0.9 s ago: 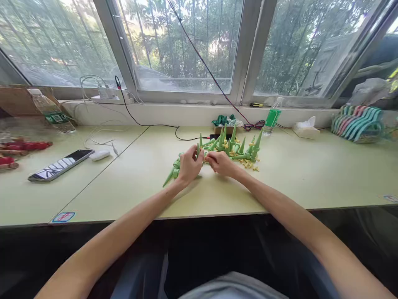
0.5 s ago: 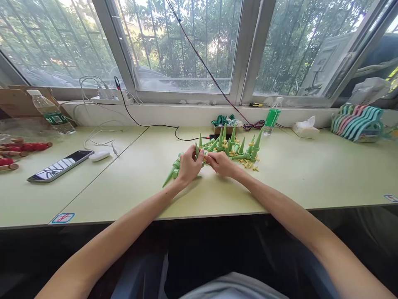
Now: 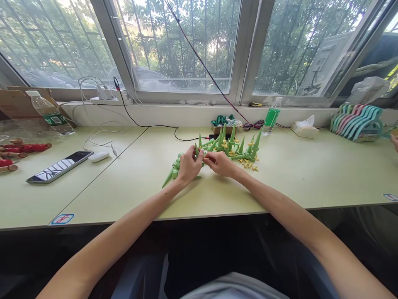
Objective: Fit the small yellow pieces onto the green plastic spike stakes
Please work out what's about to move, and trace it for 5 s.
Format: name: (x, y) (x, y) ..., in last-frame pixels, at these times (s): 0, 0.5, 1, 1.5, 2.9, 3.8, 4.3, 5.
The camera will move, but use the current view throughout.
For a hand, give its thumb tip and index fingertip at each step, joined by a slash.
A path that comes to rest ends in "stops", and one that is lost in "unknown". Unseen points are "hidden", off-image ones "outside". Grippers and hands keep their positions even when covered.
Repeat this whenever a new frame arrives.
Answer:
left hand: (203, 151)/(201, 155) (205, 154)/(201, 156) (206, 153)/(202, 156) (204, 153)/(202, 156) (205, 154)/(205, 157) (207, 155)/(206, 158) stops

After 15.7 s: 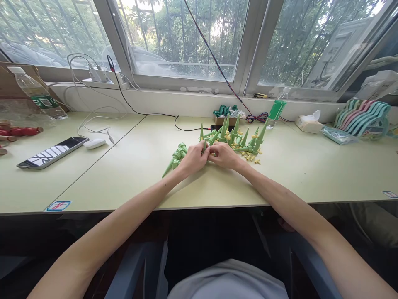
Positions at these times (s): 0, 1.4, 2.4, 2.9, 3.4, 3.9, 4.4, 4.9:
green plastic spike stake: (205, 149) (210, 146) (221, 138) (231, 136) (236, 132) (239, 133) (238, 133) (235, 134)
green plastic spike stake: hidden hidden (199, 150) (204, 146) (208, 143) (206, 144) (207, 151) (208, 151)
left hand: (209, 149)/(209, 151) (207, 150)/(207, 147) (221, 178)/(222, 183) (210, 148)/(208, 150) (209, 147)/(209, 150) (210, 139)/(208, 142) (213, 143)/(209, 147) (215, 150)/(206, 152)
right hand: (207, 155)/(210, 159) (212, 153)/(211, 150) (216, 142)/(218, 144) (224, 130)/(229, 140) (230, 127)/(235, 138) (234, 128)/(240, 138) (232, 131)/(233, 134) (227, 131)/(231, 137)

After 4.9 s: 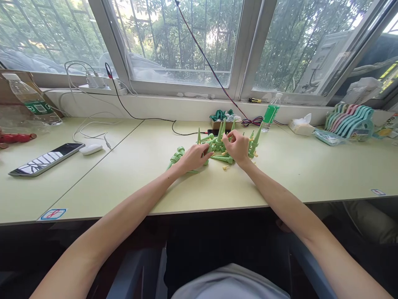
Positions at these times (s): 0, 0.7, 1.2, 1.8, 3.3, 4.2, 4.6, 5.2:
green plastic spike stake: (231, 138) (230, 139) (226, 147) (226, 147) hidden hidden hidden hidden
green plastic spike stake: (206, 154) (204, 151) (207, 152) (208, 153) (216, 161) (229, 172) (228, 169) (217, 159)
left hand: (212, 154)/(204, 156) (210, 153)/(202, 155) (212, 154)/(205, 156) (214, 156)/(207, 159) (217, 164)/(213, 165) (224, 170)/(221, 174) (231, 173)/(227, 172) (223, 155)/(213, 162)
right hand: (224, 135)/(228, 140) (226, 133)/(224, 137) (244, 159)/(243, 161) (241, 163)/(238, 156) (218, 165)/(211, 162) (222, 164)/(223, 165) (221, 165)/(220, 164) (223, 154)/(224, 156)

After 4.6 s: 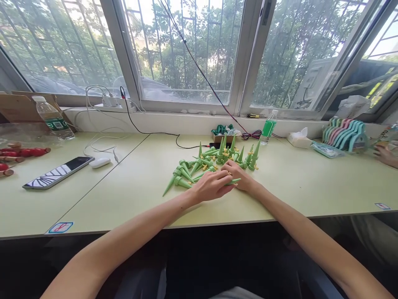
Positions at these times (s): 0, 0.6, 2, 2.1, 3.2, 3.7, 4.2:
green plastic spike stake: (231, 181) (220, 171) (217, 166) (217, 166) (218, 166) (218, 169) (217, 172)
left hand: (234, 186)/(229, 185) (225, 168)/(216, 174) (217, 163)/(219, 160) (217, 163)/(220, 160) (221, 170)/(222, 168) (220, 174)/(225, 172) (220, 174)/(225, 174)
right hand: (224, 177)/(222, 176) (225, 166)/(226, 169) (222, 169)/(221, 170) (222, 169)/(221, 170) (225, 168)/(223, 170) stops

